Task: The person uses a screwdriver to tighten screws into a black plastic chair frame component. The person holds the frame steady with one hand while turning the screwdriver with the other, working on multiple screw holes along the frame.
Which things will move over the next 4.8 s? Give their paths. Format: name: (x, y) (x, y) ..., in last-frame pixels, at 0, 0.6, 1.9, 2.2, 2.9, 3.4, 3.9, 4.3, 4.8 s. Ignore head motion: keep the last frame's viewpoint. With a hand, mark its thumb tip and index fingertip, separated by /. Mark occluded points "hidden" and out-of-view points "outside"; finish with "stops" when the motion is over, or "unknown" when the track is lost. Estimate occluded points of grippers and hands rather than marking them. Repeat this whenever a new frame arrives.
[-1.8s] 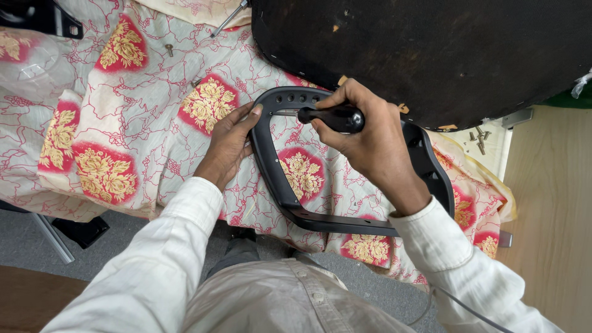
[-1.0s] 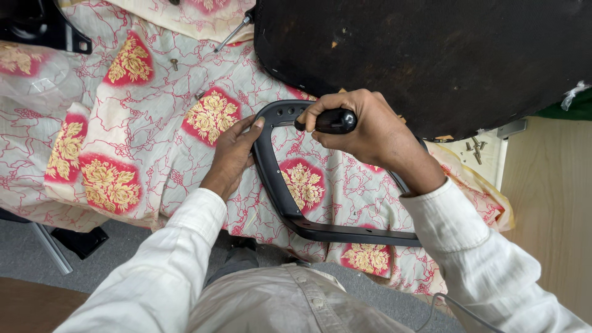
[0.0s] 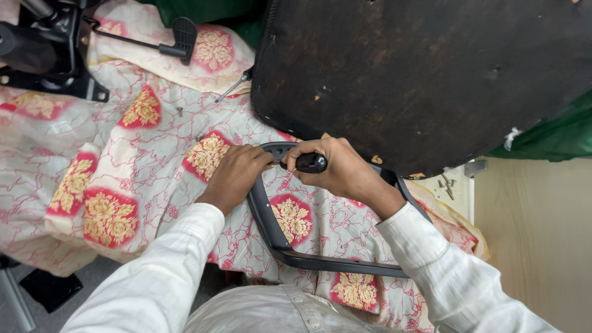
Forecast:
black plastic loop armrest frame: (263, 211) (262, 206) stops
screwdriver with thick black handle: (305, 163) (300, 161) (300, 153) (304, 148) (295, 153) (284, 153) (287, 157) (288, 156) (296, 150)
left hand: (271, 169)/(271, 160) (264, 165)/(269, 158) (265, 162)/(254, 166) (265, 156)/(260, 162) (264, 158)/(258, 161) stops
right hand: (295, 178)/(291, 165) (286, 163)/(301, 161) (295, 156)/(303, 158) (297, 151)/(304, 153) (306, 160)/(291, 151) (280, 144)/(290, 136) (287, 167)/(279, 151) (294, 149)/(305, 148) (295, 153)/(297, 149)

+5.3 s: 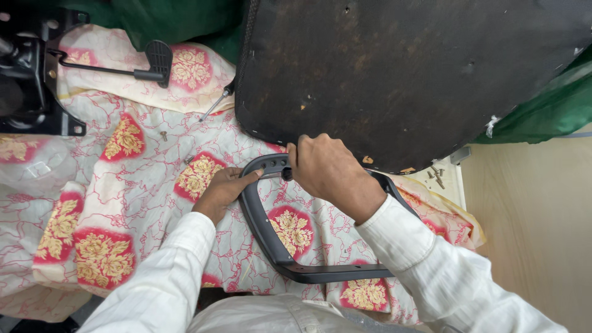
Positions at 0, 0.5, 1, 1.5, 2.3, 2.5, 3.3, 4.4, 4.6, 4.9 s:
screwdriver with thick black handle: (289, 171) (293, 172) (297, 152) (298, 157) (301, 154) (301, 158) (301, 162) (302, 163) (307, 164) (311, 169)
left hand: (263, 174)/(257, 178) (263, 173)/(255, 177) (264, 173)/(258, 177) (264, 174)/(259, 179) (263, 173)/(257, 178) (263, 173)/(258, 179) (264, 172)/(252, 176) (264, 173)/(248, 174) (262, 171)/(249, 177) (256, 161)/(256, 177)
right hand: (294, 151)/(311, 161) (293, 174)/(297, 166) (288, 143)/(298, 137) (296, 126)/(317, 154) (292, 161)/(299, 153) (295, 172)/(299, 158) (287, 153)/(296, 144) (295, 173)/(296, 159) (307, 179)/(306, 160) (301, 183)/(311, 163)

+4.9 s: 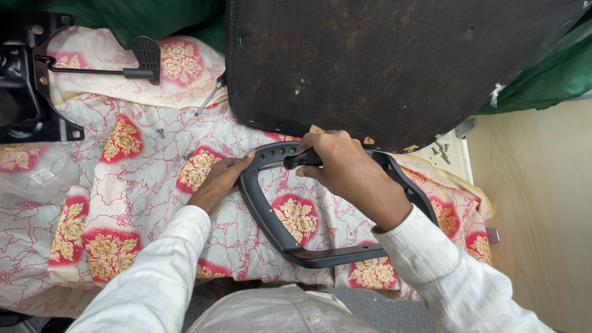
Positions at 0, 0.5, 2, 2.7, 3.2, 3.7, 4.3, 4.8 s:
screwdriver with thick black handle: (304, 158) (302, 155) (301, 142) (277, 152) (287, 146) (278, 137) (281, 145) (285, 143)
right hand: (295, 173)/(304, 152) (295, 149)/(300, 149) (293, 152)/(295, 139) (267, 145)/(282, 147) (291, 156)/(275, 138) (263, 133)/(278, 107) (276, 148)/(294, 143) (272, 150)/(283, 130)

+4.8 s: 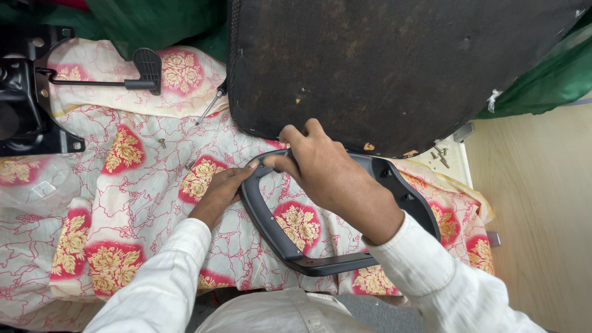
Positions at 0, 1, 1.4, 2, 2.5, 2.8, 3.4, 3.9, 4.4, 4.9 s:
screwdriver with thick black handle: (289, 155) (286, 152) (296, 154) (298, 153) (285, 161) (292, 161) (284, 152) (281, 145) (299, 155) (298, 154)
right hand: (276, 162)/(286, 142) (279, 151)/(295, 138) (299, 167)/(288, 145) (294, 144)/(304, 144) (289, 179)/(279, 163) (269, 170)/(283, 165) (268, 138)/(292, 137) (283, 158)/(274, 134) (301, 130)/(322, 137) (294, 151)/(309, 145)

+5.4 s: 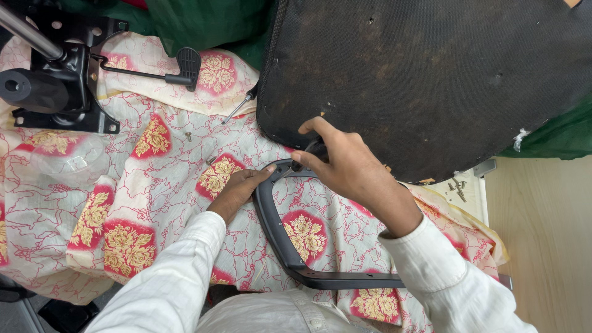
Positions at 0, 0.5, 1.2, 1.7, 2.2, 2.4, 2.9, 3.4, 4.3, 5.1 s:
screwdriver with thick black handle: (311, 153) (304, 164) (300, 169) (311, 160) (305, 165) (309, 163) (301, 168) stops
right hand: (294, 155)/(302, 135) (303, 157)/(305, 158) (301, 147)/(310, 159) (302, 169)/(304, 151) (303, 161)/(314, 160) (300, 174)/(304, 162) (301, 149)/(312, 158) (300, 174)/(288, 154) (300, 177)/(289, 156) (297, 169)/(294, 155)

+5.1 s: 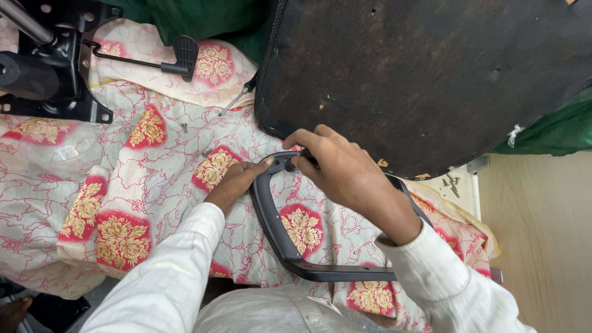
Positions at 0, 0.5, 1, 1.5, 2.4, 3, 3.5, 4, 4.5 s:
screwdriver with thick black handle: (300, 158) (295, 160) (304, 157) (311, 160) (308, 166) (305, 164) (318, 159) (312, 155) (316, 160)
right hand: (296, 162)/(293, 149) (288, 145)/(303, 144) (300, 168)/(291, 148) (310, 139)/(321, 148) (317, 157)/(328, 136) (307, 161)/(320, 144) (315, 172)/(315, 144) (308, 150)/(317, 147) (312, 160)/(325, 153)

